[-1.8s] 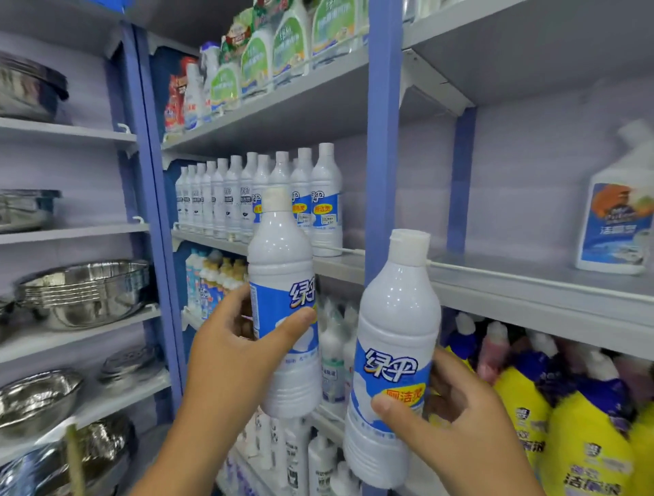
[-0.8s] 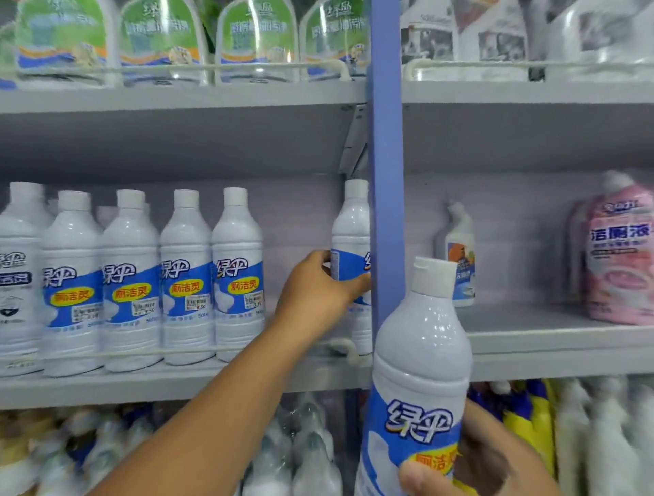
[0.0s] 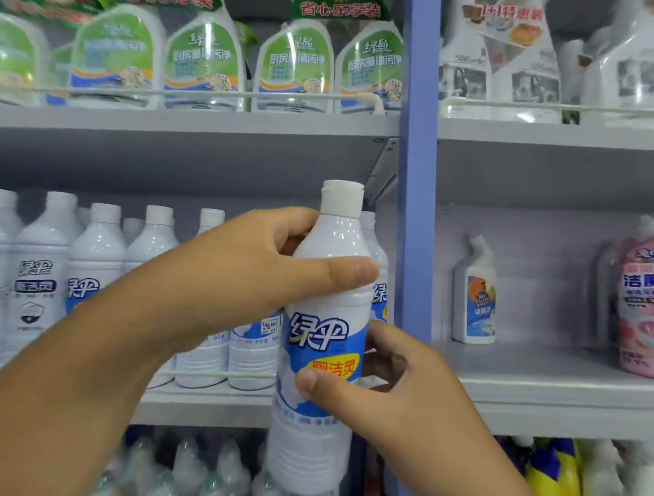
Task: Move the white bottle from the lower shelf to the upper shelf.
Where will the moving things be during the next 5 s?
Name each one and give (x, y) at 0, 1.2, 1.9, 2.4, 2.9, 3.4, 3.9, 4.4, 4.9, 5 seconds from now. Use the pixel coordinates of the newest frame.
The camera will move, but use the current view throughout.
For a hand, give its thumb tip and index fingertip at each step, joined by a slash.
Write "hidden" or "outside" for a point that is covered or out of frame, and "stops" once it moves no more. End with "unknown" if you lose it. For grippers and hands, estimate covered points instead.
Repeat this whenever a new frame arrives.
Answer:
white round bottle with blue label: (376, 297) (376, 297) (359, 305) stops
white round bottle with blue label: (324, 343) (307, 301) stops
white round bottle with blue label: (255, 343) (255, 343) (255, 343) (255, 343) (255, 343) (255, 343) (255, 343) (230, 298) (240, 300) (241, 301)
left hand: (373, 280)/(368, 253) (338, 263)/(320, 223) (321, 218)/(308, 227) (324, 219)/(313, 227) (325, 221)/(311, 228) (326, 220)/(311, 229) (324, 222)/(313, 225) (274, 217)/(266, 221) stops
right hand: (297, 394)/(310, 344) (349, 192)/(362, 194) (364, 225)/(363, 226) (355, 223)/(365, 222) (348, 223)/(366, 223) (345, 223)/(359, 216) (347, 225)/(360, 217) (291, 209)/(302, 210) (293, 220)/(311, 220) (288, 217)/(312, 221)

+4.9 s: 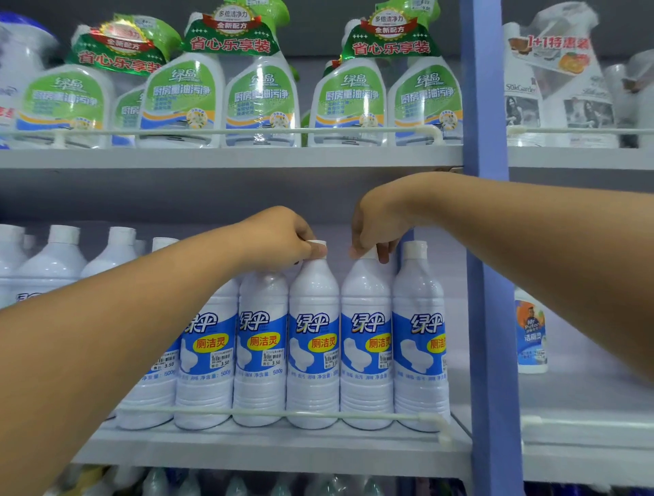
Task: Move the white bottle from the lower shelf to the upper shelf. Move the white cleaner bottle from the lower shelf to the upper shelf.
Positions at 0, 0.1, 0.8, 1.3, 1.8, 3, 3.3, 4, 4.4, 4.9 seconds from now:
white round bottle with blue label: (420, 337) (420, 337) (421, 342) (421, 340) (421, 341) (407, 323) stops
white round bottle with blue label: (262, 335) (262, 335) (262, 336) (263, 337) (262, 337) (285, 339) stops
left hand: (330, 247)/(317, 254) (328, 244)/(315, 249) (289, 249)/(284, 246) (287, 246)/(284, 245) (287, 245)/(286, 246) outside/(357, 424) outside outside outside outside
right hand: (347, 250)/(362, 248) (343, 247)/(364, 249) (409, 256)/(414, 247) (410, 256)/(413, 247) (411, 255)/(415, 247) outside/(549, 466) outside outside outside outside

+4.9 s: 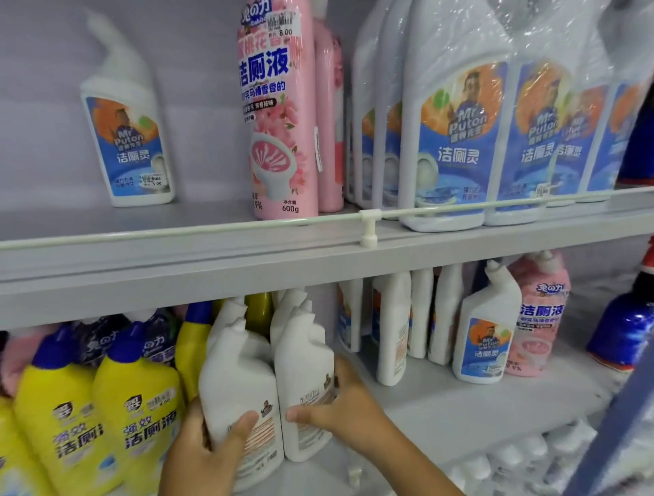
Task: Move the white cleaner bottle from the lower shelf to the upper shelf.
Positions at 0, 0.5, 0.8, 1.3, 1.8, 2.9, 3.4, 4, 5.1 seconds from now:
white angled-neck cleaner bottle: (241, 407) (245, 421) outside hidden outside (126, 136) (125, 141) (97, 132) (130, 141)
white angled-neck cleaner bottle: (305, 387) (318, 403) (335, 408) outside (115, 31) (209, 134) (206, 133) (187, 129) (192, 131)
left hand: (262, 415)/(231, 390) (261, 443)/(241, 419) outside/(200, 487) unknown
right hand: (285, 418)/(314, 360) (314, 438)/(321, 388) (334, 456)/(336, 378) (318, 196)/(275, 71) (86, 59)/(112, 41) (177, 115)/(240, 95) (170, 72)/(202, 81) (169, 44)/(175, 50) (145, 108)/(238, 77)

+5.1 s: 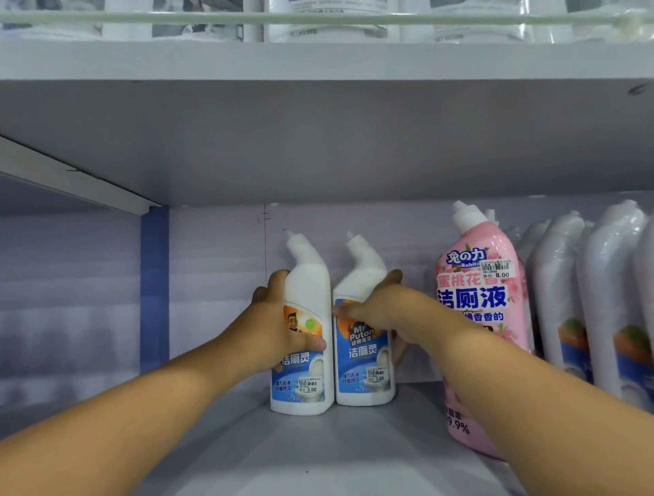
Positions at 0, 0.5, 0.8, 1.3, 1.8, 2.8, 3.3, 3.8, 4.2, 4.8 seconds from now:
white angled-neck cleaner bottle: (302, 329) (304, 326) (304, 324) (301, 327) (295, 306) stops
pink cleaner bottle: (482, 312) (482, 312) (482, 312) (482, 312) (467, 329) (324, 340) outside outside outside outside
pink cleaner bottle: (610, 328) (610, 328) (610, 328) (610, 328) (610, 328) (485, 330) outside outside outside outside
left hand: (323, 348)/(297, 276) (316, 344)/(293, 278) (298, 349)/(294, 284) (310, 298)/(274, 256) (476, 300)/(451, 288) (352, 365)/(338, 326) unknown
right hand: (331, 310)/(396, 273) (369, 327)/(385, 301) (361, 326)/(384, 299) (366, 304)/(380, 317) (455, 318)/(463, 299) (448, 328)/(458, 313) unknown

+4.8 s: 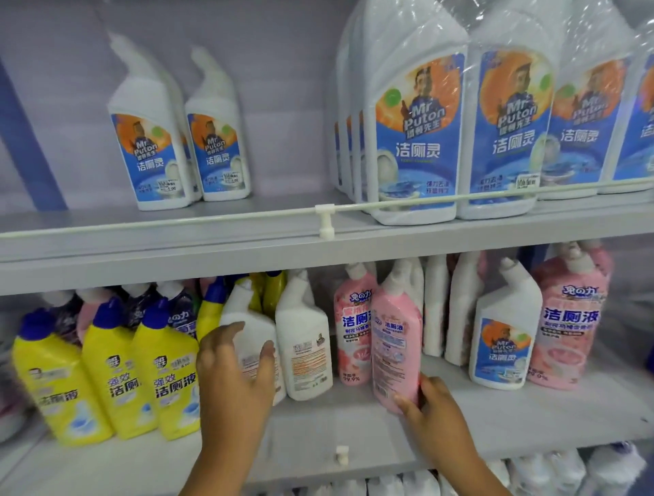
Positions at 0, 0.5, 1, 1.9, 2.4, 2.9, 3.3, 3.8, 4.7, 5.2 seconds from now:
pink cleaner bottle: (395, 343) (366, 320) stops
white angled-neck cleaner bottle: (250, 343) (252, 353) (231, 381) (134, 397) outside (102, 136) (111, 138) (128, 139) (107, 139) (94, 136)
white angled-neck cleaner bottle: (304, 337) (304, 337) (294, 351) (290, 364) outside (193, 110) (206, 131) (207, 132) (219, 135) (192, 129)
left hand: (267, 347)/(242, 328) (261, 341)/(236, 326) (236, 375)/(215, 347) (139, 423)/(136, 368) outside (104, 121)/(103, 108) (98, 81)/(87, 53) (119, 81)/(117, 56) (75, 29)/(118, 53) (84, 93)/(110, 76)
right hand: (398, 398)/(402, 379) (334, 349)/(340, 341) (284, 347)/(302, 317) (278, 417)/(288, 339) (55, 5)/outside (188, 121)/(212, 109) (204, 148)/(220, 129) (180, 91)/(198, 87) (185, 48)/(193, 46) (157, 39)/(189, 52)

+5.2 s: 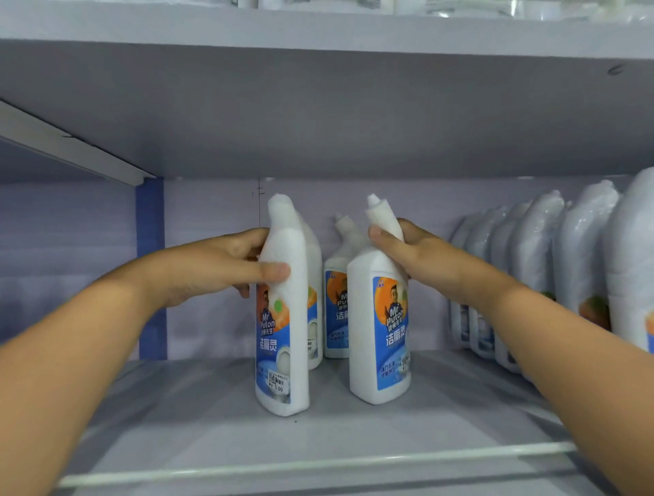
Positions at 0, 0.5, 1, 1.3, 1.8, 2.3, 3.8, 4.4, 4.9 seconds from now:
white angled-neck cleaner bottle: (282, 310) (291, 304) (293, 302) (300, 302) (298, 301) (297, 303) (299, 293) stops
white angled-neck cleaner bottle: (379, 305) (367, 298) (354, 295) (356, 294) (355, 295) (356, 295) (358, 289) stops
left hand: (295, 273)/(298, 250) (287, 300)/(297, 250) (287, 306)/(295, 247) (292, 313)/(300, 246) (282, 232)/(266, 246) (259, 247)/(300, 306) (324, 299)/(293, 292) outside outside
right hand: (366, 228)/(366, 230) (361, 279)/(368, 255) (352, 295)/(360, 278) (351, 292)/(369, 281) (361, 257)/(372, 270) (379, 243)/(351, 268) (410, 293)/(421, 289) outside outside

